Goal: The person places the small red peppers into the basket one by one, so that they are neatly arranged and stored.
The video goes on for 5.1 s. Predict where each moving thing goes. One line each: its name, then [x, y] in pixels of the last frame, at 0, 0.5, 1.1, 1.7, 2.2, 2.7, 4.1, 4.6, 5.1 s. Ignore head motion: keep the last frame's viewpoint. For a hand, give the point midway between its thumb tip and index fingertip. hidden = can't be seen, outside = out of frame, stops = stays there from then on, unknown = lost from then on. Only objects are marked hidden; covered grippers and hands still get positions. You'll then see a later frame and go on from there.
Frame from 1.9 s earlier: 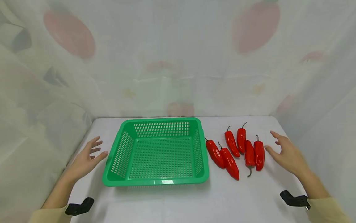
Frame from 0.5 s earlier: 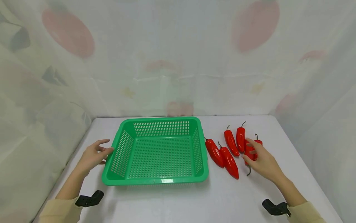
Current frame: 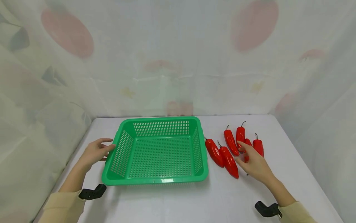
red pepper: [229, 162] [229, 162] [229, 162] [229, 161] [229, 161] [230, 159] [222, 134] [214, 129] [204, 126]
right hand: [234, 153] [230, 156] [226, 160] [224, 159] [224, 159] [227, 156] [219, 130] [211, 125] [200, 123]

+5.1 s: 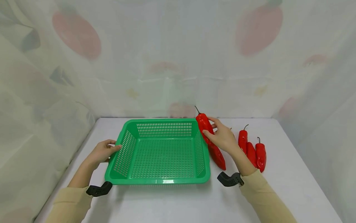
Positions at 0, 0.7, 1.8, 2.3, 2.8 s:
red pepper: [206, 129] [193, 130] [173, 136] [165, 140] [161, 143]
right hand: [203, 125] [188, 126] [168, 131] [160, 135] [156, 138]

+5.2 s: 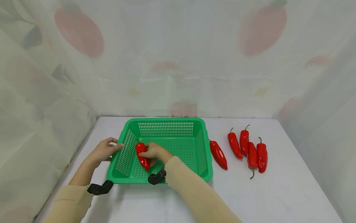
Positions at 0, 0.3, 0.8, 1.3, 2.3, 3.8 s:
red pepper: [143, 156] [142, 159] [141, 162] [139, 162] stops
right hand: [137, 153] [137, 155] [136, 159] [135, 160] [138, 153] [150, 135]

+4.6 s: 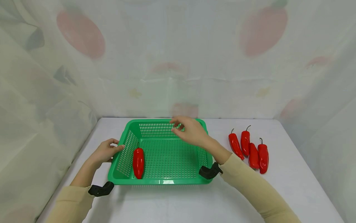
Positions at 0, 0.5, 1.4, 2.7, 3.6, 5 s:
right hand: [167, 127] [186, 123] [212, 128] [214, 148] stops

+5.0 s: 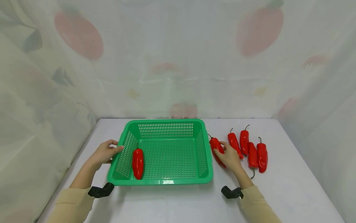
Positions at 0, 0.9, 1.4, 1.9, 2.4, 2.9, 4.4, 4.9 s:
red pepper: [218, 152] [222, 145] [223, 140] [221, 134] [214, 131] [206, 128] [185, 130] [180, 133]
right hand: [214, 147] [219, 139] [219, 134] [218, 129] [210, 125] [202, 122] [180, 124] [174, 127]

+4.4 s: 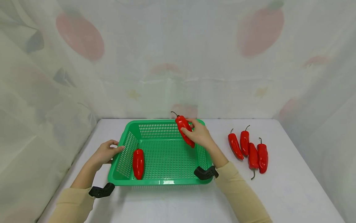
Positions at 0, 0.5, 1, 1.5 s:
red pepper: [185, 131] [180, 134] [175, 137] [169, 140]
right hand: [180, 125] [174, 127] [169, 131] [163, 135]

